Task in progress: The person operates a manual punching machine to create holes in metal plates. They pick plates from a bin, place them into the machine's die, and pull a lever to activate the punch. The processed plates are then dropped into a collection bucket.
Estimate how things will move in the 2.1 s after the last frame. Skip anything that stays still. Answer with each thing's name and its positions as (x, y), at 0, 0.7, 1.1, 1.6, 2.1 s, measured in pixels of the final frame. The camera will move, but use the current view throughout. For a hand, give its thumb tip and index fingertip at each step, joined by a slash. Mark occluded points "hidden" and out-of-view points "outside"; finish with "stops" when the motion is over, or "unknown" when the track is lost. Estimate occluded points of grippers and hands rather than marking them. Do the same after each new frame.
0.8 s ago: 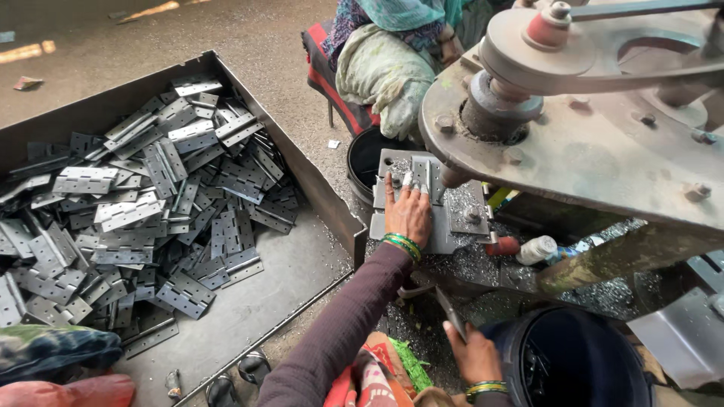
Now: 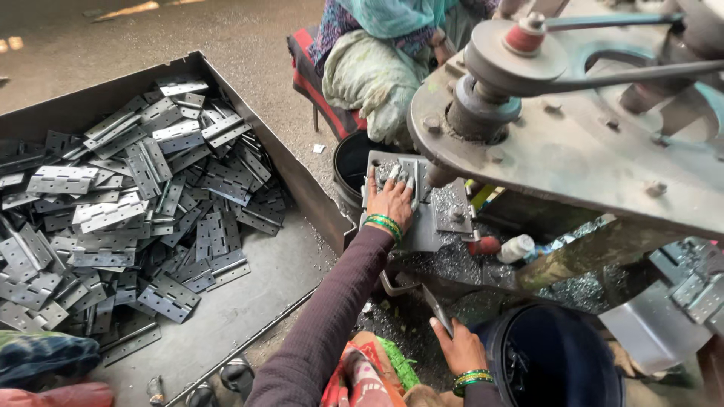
metal hinge plate: (405, 181) (405, 183) (417, 232) (424, 220) (410, 222)
left hand: (408, 201)/(408, 187) (411, 201)/(411, 182) (424, 259)/(414, 226) (427, 228)/(422, 216) (412, 243)/(405, 223)

